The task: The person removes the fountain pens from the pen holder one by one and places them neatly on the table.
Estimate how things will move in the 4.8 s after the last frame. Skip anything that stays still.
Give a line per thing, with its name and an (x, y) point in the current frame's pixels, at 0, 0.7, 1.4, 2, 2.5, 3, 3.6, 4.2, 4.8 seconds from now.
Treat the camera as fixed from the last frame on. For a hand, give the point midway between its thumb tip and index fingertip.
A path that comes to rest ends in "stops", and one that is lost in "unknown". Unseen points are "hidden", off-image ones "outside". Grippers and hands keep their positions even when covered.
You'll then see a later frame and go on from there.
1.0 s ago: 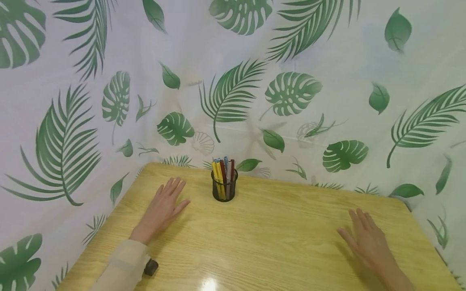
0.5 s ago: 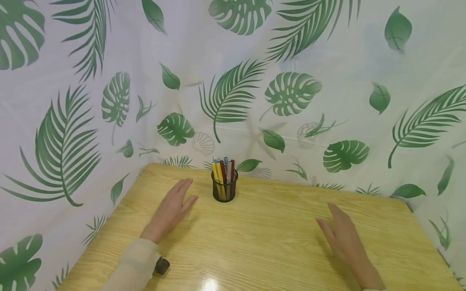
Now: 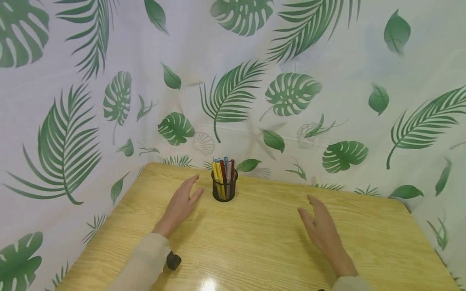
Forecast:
black mesh pen holder: (224, 188) (224, 188) (224, 188) (224, 188) (224, 188) (225, 193) (223, 200) (221, 212) (221, 222)
dark red fountain pen: (232, 175) (232, 175) (232, 175) (232, 175) (232, 175) (234, 179) (233, 188) (231, 200) (230, 209)
pale pinkish-grey fountain pen: (229, 176) (229, 176) (229, 176) (229, 176) (229, 177) (230, 182) (229, 189) (227, 201) (225, 211)
left hand: (211, 178) (217, 172) (220, 168) (224, 168) (223, 169) (224, 171) (225, 177) (222, 187) (221, 194)
right hand: (305, 196) (279, 184) (259, 175) (245, 173) (242, 173) (242, 174) (242, 182) (240, 193) (239, 200)

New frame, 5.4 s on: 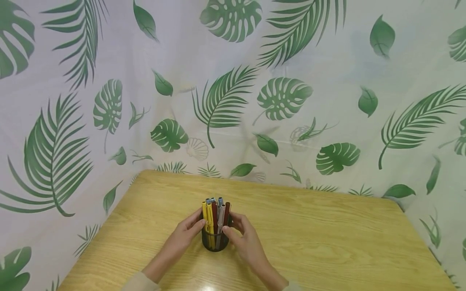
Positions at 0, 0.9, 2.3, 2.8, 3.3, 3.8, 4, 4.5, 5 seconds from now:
dark red fountain pen: (225, 221) (225, 225) (225, 225) (230, 213) (238, 206) (252, 201) (260, 199) (285, 204) (294, 214)
right hand: (234, 212) (233, 214) (233, 205) (242, 194) (254, 189) (267, 184) (276, 182) (297, 186) (303, 194)

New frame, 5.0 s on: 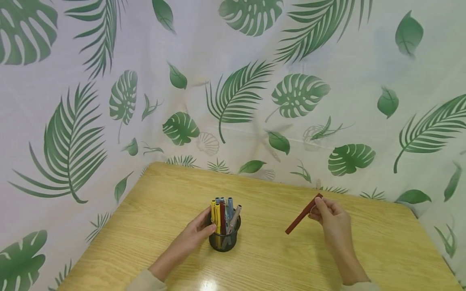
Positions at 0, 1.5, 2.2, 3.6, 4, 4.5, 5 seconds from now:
dark red fountain pen: (304, 214) (271, 236) (261, 242) (251, 249) (247, 247) stops
right hand: (314, 194) (282, 211) (271, 215) (265, 221) (265, 220) (254, 211) (244, 207)

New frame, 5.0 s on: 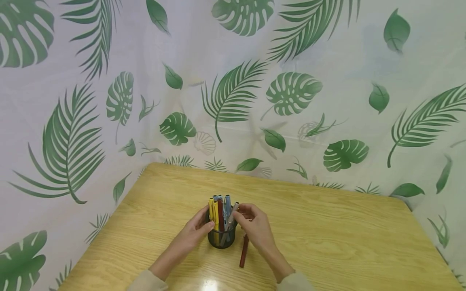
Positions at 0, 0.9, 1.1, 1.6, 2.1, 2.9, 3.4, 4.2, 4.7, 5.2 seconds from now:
pale pinkish-grey fountain pen: (229, 221) (233, 219) (236, 215) (248, 210) (263, 208) (313, 211) (312, 218) (287, 232) (275, 236) (266, 240)
right hand: (242, 204) (246, 200) (252, 198) (266, 196) (281, 195) (326, 197) (320, 201) (296, 210) (285, 213) (276, 215)

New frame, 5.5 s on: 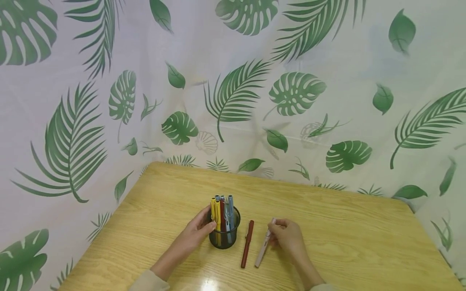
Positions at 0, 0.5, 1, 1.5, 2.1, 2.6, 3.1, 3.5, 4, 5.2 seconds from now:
pale pinkish-grey fountain pen: (265, 243) (261, 247) (260, 247) (253, 248) stops
blue fountain pen: (231, 215) (231, 215) (231, 215) (231, 215) (231, 215) (231, 215) (230, 217) (232, 217) (235, 216) (271, 203)
right hand: (275, 218) (270, 219) (268, 219) (267, 218) (253, 207) (241, 200) (235, 199) (237, 199) (243, 199) (285, 191)

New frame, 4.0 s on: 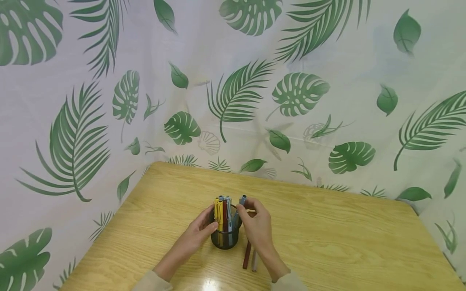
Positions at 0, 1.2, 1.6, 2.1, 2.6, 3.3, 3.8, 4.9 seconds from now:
blue fountain pen: (237, 217) (274, 203) (299, 205) (323, 213) (317, 224) (297, 233) (289, 237) (270, 247)
right hand: (245, 199) (287, 192) (311, 193) (331, 199) (324, 205) (303, 211) (295, 215) (278, 221)

